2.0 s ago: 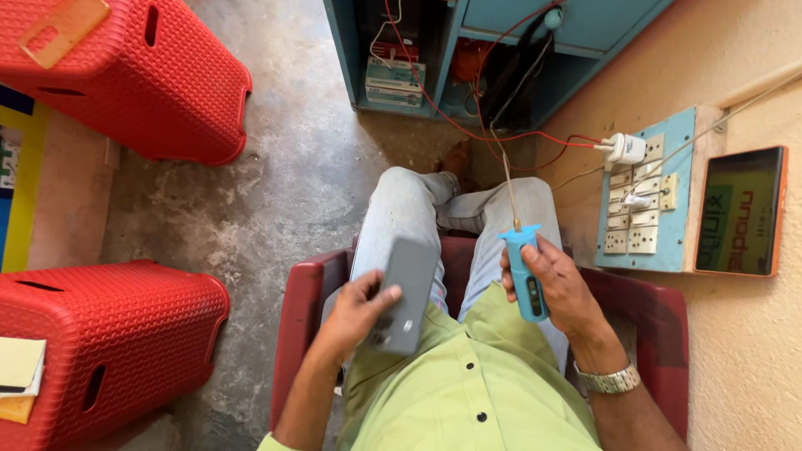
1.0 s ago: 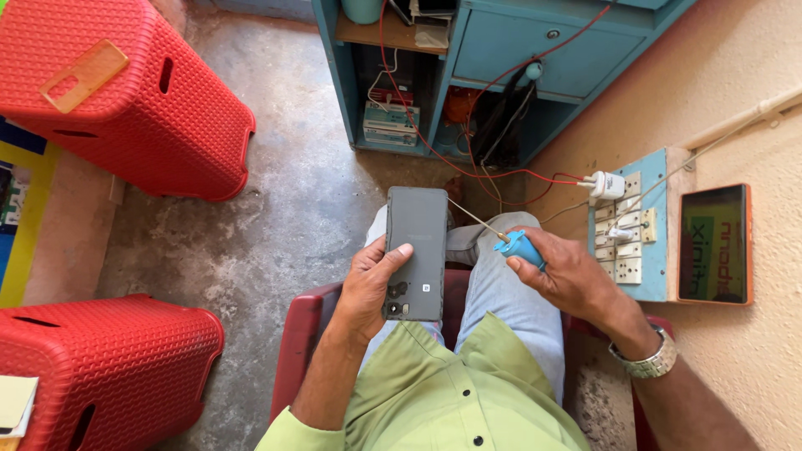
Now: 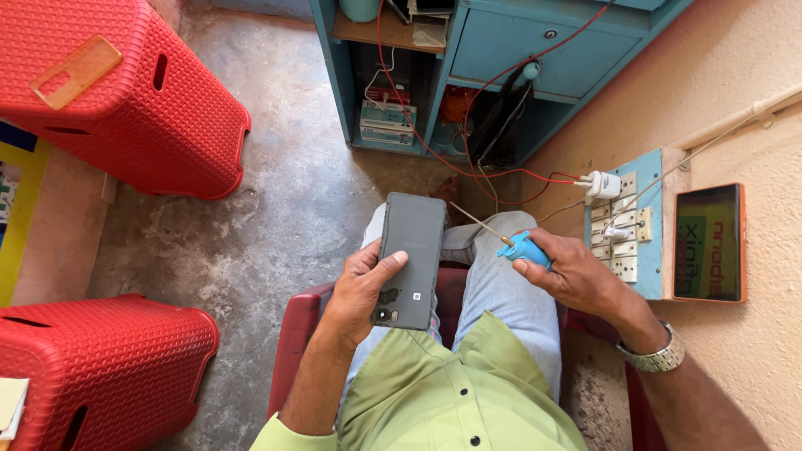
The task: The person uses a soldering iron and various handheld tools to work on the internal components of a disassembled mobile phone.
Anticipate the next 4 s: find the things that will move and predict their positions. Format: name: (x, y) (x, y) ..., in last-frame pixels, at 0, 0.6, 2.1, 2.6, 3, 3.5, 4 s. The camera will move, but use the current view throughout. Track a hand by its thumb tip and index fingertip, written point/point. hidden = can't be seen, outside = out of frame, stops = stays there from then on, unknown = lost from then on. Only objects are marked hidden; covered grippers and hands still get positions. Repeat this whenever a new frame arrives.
dark gray smartphone: (409, 261) (406, 267) (384, 245) stops
blue electric tool with thin metal tip: (525, 249) (524, 250) (501, 289) (499, 290) (498, 283) (498, 288) (490, 263)
left hand: (402, 255)/(415, 246) (398, 262)/(411, 251) (376, 239)/(388, 229) stops
right hand: (515, 264)/(522, 256) (514, 265)/(515, 240) (494, 308)/(495, 268) (493, 311)/(495, 270) (494, 301)/(493, 261) (491, 303)/(488, 259) (493, 291)/(488, 245)

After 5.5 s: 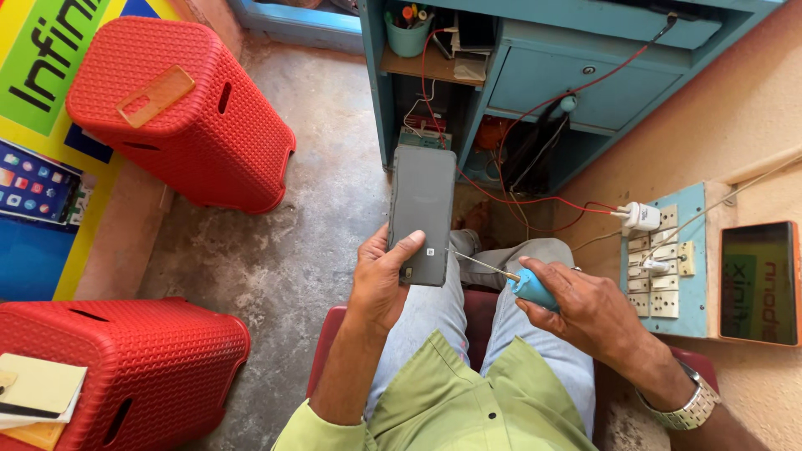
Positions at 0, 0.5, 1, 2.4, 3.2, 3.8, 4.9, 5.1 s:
dark gray smartphone: (421, 215) (420, 218) (418, 217) (421, 219) (397, 212) (376, 212) (366, 217) (361, 217)
blue electric tool with thin metal tip: (533, 288) (530, 290) (524, 299) (525, 291) (513, 308) (497, 314) (473, 320) (474, 317)
left hand: (418, 233)/(421, 217) (417, 235)/(420, 220) (416, 234)/(419, 220) (416, 235)/(419, 220) (402, 231)/(401, 215) (388, 229)/(385, 215) (383, 234)/(372, 214) (380, 234)/(367, 212)
right hand: (521, 306)/(523, 257) (521, 308)/(521, 261) (518, 317)/(518, 268) (516, 310)/(516, 261) (503, 324)/(508, 279) (483, 328)/(495, 284) (462, 331)/(474, 289) (463, 326)/(475, 285)

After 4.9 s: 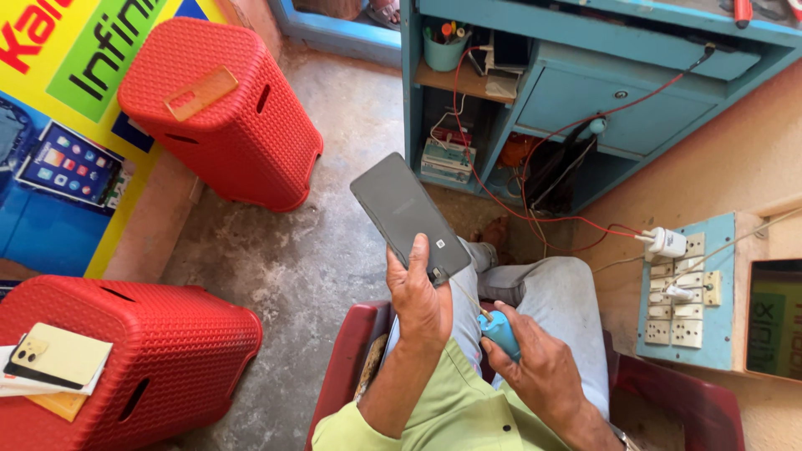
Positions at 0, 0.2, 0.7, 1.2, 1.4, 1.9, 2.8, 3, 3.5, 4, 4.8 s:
dark gray smartphone: (409, 219) (404, 218) (403, 216) (404, 217) (404, 216) (438, 322) (447, 327) stops
blue electric tool with thin metal tip: (499, 332) (500, 329) (501, 328) (507, 327) (513, 341) (557, 351) (495, 331) (488, 331) (467, 335) (484, 372) (471, 393)
orange utility knife: (742, 11) (742, 11) (742, 11) (742, 11) (742, 11) (742, 11) (742, 11) (742, 11) outside (563, 268) (539, 287)
left hand: (419, 238)/(409, 218) (416, 238)/(405, 216) (417, 237)/(403, 214) (416, 238)/(401, 214) (414, 238)/(400, 212) (425, 330)/(413, 305) (478, 269)/(494, 276) (479, 275)/(493, 282) (470, 292)/(483, 295) (498, 301)/(512, 297) (489, 320)/(505, 321)
right hand: (487, 341)/(502, 301) (488, 337)/(503, 297) (488, 338)/(503, 300) (491, 339)/(508, 302) (501, 350)/(513, 312) (552, 336)/(530, 315) (496, 324)/(504, 290) (625, 156)/(632, 140) (729, 6)/(743, 17) (572, 286)/(571, 256) (549, 301)/(542, 272)

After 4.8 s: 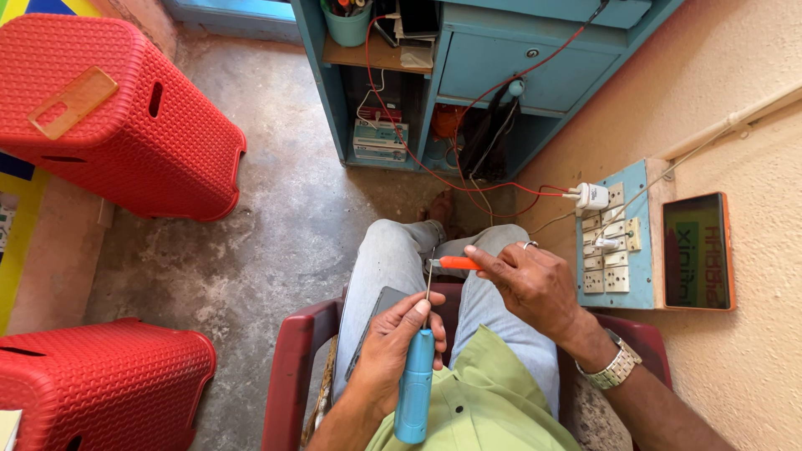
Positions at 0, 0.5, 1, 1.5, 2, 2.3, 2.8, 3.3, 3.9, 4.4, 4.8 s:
blue electric tool with thin metal tip: (415, 382) (414, 392) (412, 400) (418, 407) (414, 404) (413, 404) (419, 404) (427, 406) (393, 337) (407, 334) (438, 285)
orange utility knife: (465, 263) (464, 285) (492, 241) (484, 231) (468, 283) (492, 254) (486, 260) (509, 212) (608, 2) hidden hidden
left hand: (424, 304)/(441, 301) (424, 316)/(442, 313) (425, 327)/(445, 327) (426, 336)/(448, 336) (424, 331)/(445, 331) (423, 334)/(446, 335) (427, 332)/(448, 334) (439, 334)/(461, 337) (382, 304)/(402, 296) (381, 290)/(393, 275) (373, 260)/(367, 231)
right hand: (482, 273)/(467, 246) (485, 287)/(471, 260) (506, 258)/(498, 228) (498, 255)/(488, 229) (487, 287)/(474, 260) (506, 270)/(498, 241) (476, 289)/(464, 274) (493, 238)/(488, 254) (594, 51)/(585, 57) (557, 26)/(576, 1) (444, 276)/(424, 269)

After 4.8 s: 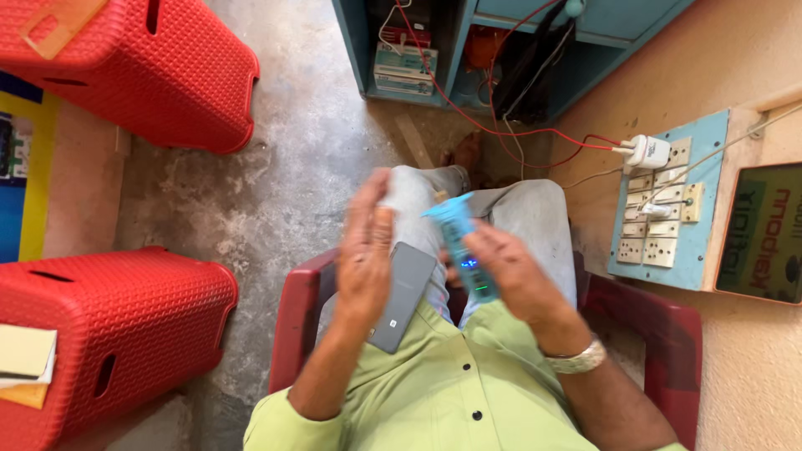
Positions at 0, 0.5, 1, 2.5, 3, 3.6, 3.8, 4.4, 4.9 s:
dark gray smartphone: (400, 296) (401, 302) (394, 235) (345, 221) (349, 221) (347, 224) (346, 227) (433, 241) (509, 266)
blue electric tool with thin metal tip: (462, 247) (523, 278) (513, 271) (511, 294) (508, 298) (500, 310) (497, 316) (523, 288) (587, 294)
left hand: (390, 215)/(386, 179) (405, 283)/(388, 248) (380, 244)/(384, 223) (361, 222)/(357, 181) (365, 222)/(362, 181) (360, 224)/(355, 178) (360, 224)/(350, 178) (422, 232)/(445, 203) (471, 209)/(472, 155)
right hand: (471, 239)/(448, 226) (541, 254)/(497, 257) (530, 247)/(486, 237) (500, 310)/(509, 273) (495, 316)/(504, 279) (487, 324)/(494, 286) (485, 332)/(490, 290) (497, 286)/(502, 263) (563, 295)/(570, 262)

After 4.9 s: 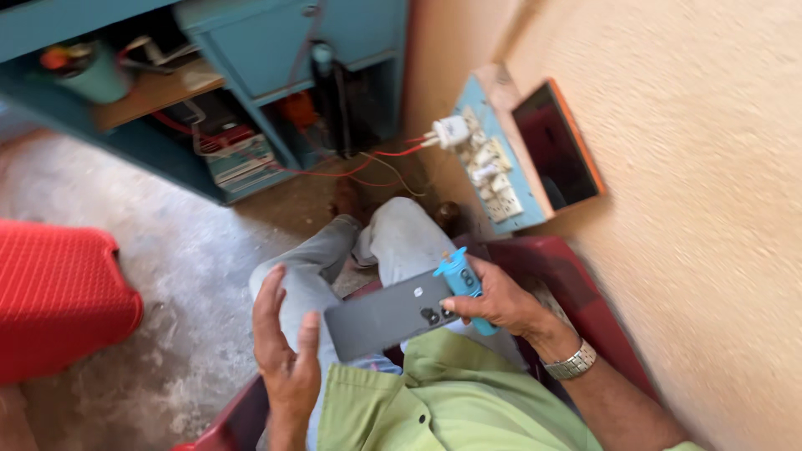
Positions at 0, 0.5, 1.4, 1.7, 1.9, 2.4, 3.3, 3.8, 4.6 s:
dark gray smartphone: (391, 316) (456, 325) (472, 329) (480, 333) (479, 340) (479, 346) (490, 155) (486, 137) (481, 143)
blue electric tool with thin metal tip: (465, 288) (518, 287) (522, 286) (530, 292) (530, 297) (534, 304) (585, 258) (575, 274) (571, 274)
left hand: (308, 314)/(280, 277) (467, 221)/(465, 222) (465, 197)/(465, 202) (485, 226)/(501, 214) (483, 224)/(482, 221) (433, 185)/(429, 185) (510, 169)/(521, 126) (485, 136)/(520, 113) (480, 139)/(516, 121)
right hand: (446, 304)/(440, 272) (506, 313)/(496, 290) (519, 315)/(510, 297) (523, 316)/(512, 293) (522, 325)/(512, 304) (528, 327)/(513, 299) (583, 255)/(570, 238) (564, 281)/(566, 257) (557, 277)/(574, 253)

